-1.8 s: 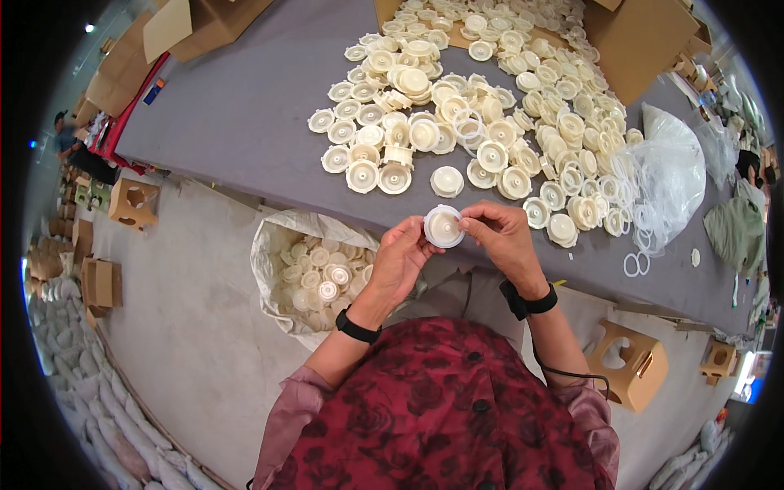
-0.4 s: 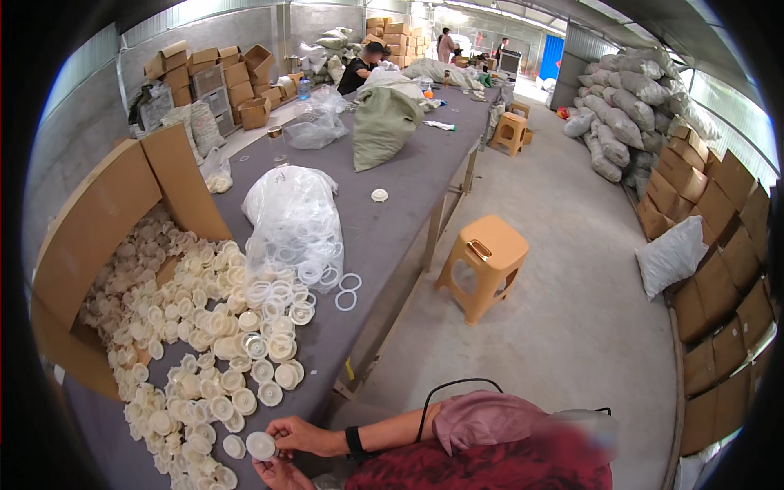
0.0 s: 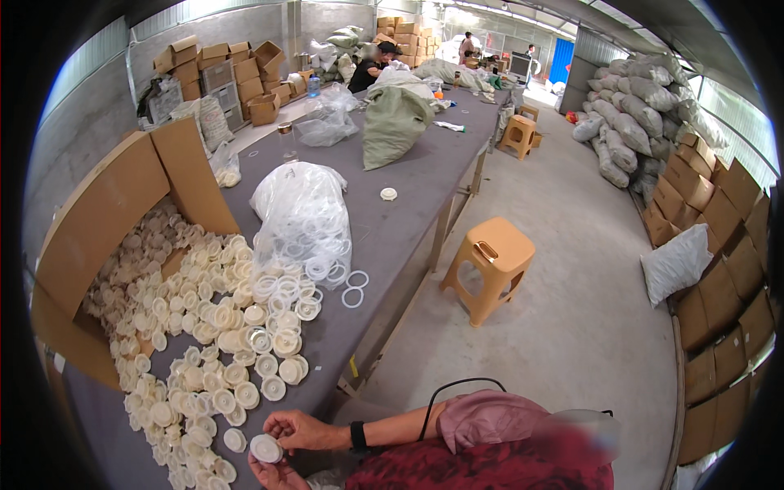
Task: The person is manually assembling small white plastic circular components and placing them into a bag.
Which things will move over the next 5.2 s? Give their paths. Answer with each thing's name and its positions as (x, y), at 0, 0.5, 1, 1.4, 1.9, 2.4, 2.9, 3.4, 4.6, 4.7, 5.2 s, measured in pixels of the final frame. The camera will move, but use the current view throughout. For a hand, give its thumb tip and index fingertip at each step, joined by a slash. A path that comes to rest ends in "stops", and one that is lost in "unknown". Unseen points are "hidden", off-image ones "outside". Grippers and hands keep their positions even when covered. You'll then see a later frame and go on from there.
white plastic cap with sealing ring: (266, 448) (276, 458) (295, 461) (276, 440) (289, 453) (279, 437) (291, 449) (282, 439) (285, 439) (284, 438) (291, 451)
left hand: (263, 459)/(256, 446) (271, 471)/(257, 451) (278, 465)/(277, 452) (276, 454)/(269, 437) (278, 460)/(274, 446) (283, 450)/(278, 437) (279, 460)/(279, 448) (286, 452)/(273, 437) (289, 451)/(273, 437) (290, 451)/(272, 437) (290, 463)/(275, 445)
right hand: (275, 443)/(267, 436) (282, 449)/(274, 448) (285, 452)/(278, 448) (281, 431)/(269, 427) (284, 442)/(280, 441) (282, 425)/(273, 422) (285, 437)/(280, 435) (286, 430)/(279, 429) (287, 429)/(283, 429) (287, 429)/(283, 428) (289, 438)/(286, 438)

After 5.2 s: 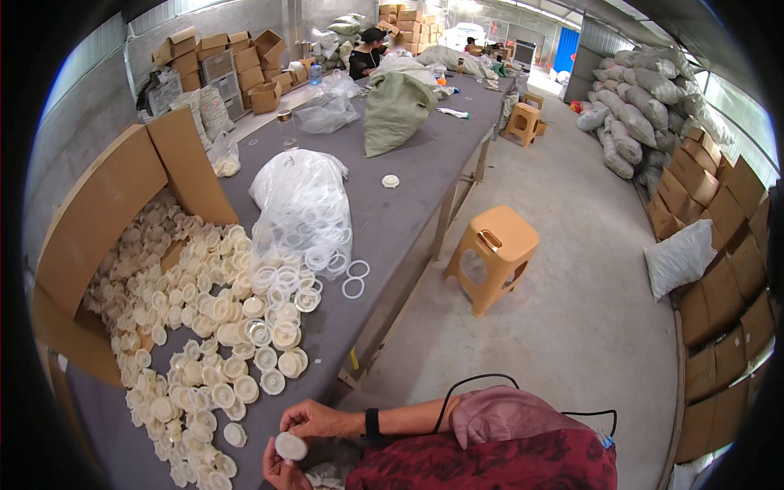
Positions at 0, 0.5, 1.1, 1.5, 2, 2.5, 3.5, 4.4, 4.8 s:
left hand: (290, 458)/(275, 440) (279, 455)/(276, 440) (297, 451)/(272, 436) (295, 455)/(274, 436) (299, 450)/(280, 440) (301, 461)/(275, 447) (319, 455)/(287, 444) (296, 446)/(272, 423) (313, 449)/(283, 428)
right hand: (288, 433)/(286, 433) (291, 443)/(291, 446) (287, 431)/(283, 434) (298, 448)/(288, 444) (291, 438)/(284, 434) (298, 448)/(294, 445) (308, 451)/(298, 446) (299, 425)/(289, 425) (314, 431)/(301, 428)

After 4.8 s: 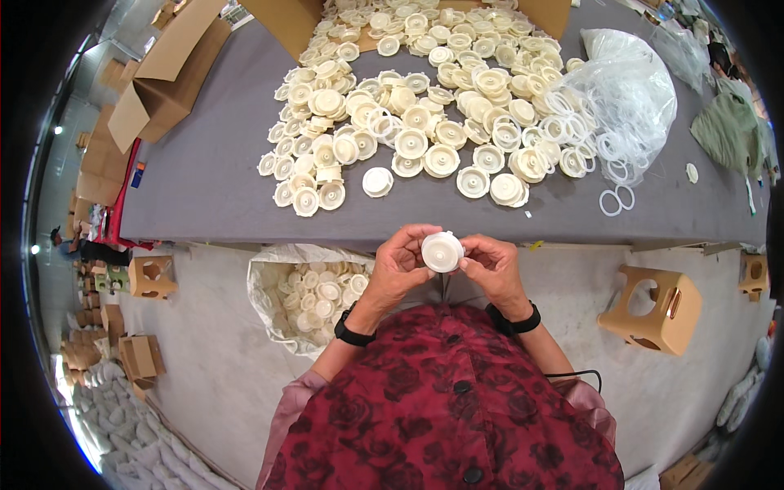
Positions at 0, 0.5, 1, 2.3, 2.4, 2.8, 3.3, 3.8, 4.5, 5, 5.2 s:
white plastic cap with sealing ring: (441, 251) (442, 261) (422, 262) (386, 278) (351, 295) hidden hidden hidden hidden hidden hidden
white round plastic cap: (377, 183) (377, 183) (377, 183) (377, 183) (377, 183) (377, 184) (379, 222) (381, 214) (386, 219) (395, 235) (400, 242)
translucent white sealing ring: (382, 124) (382, 124) (382, 124) (382, 124) (382, 124) (382, 124) (393, 132) (376, 178) (387, 220) (396, 236) (401, 243)
left hand: (438, 273)/(438, 228) (437, 276)/(437, 242) (410, 267)/(413, 246) (374, 275)/(374, 270) (341, 286)/(342, 283) (360, 258)/(360, 243) (368, 228)/(372, 226) (371, 221)/(377, 216) (380, 232)/(385, 220) (385, 249)/(393, 227) (389, 260)/(397, 235)
right hand: (460, 261)/(453, 246) (460, 258)/(459, 254) (444, 259)/(437, 248) (414, 276)/(407, 256) (413, 268)/(407, 246) (384, 192)/(375, 169) (390, 135)/(392, 117) (398, 173)/(391, 165) (412, 239)/(407, 227) (417, 239)/(414, 224) (423, 237)/(418, 223)

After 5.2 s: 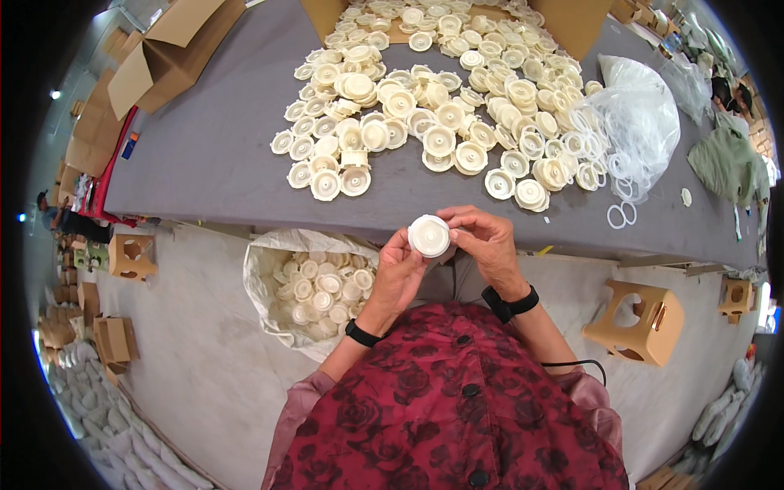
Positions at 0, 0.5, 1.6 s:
white round plastic cap: (429, 235) (437, 260) (438, 265)
translucent white sealing ring: (429, 236) (436, 260) (437, 264)
left hand: (416, 253)/(422, 228) (420, 261)/(424, 252) (419, 259)/(424, 254)
right hand: (453, 232)/(449, 218) (457, 255)/(449, 240) (459, 256)/(452, 241)

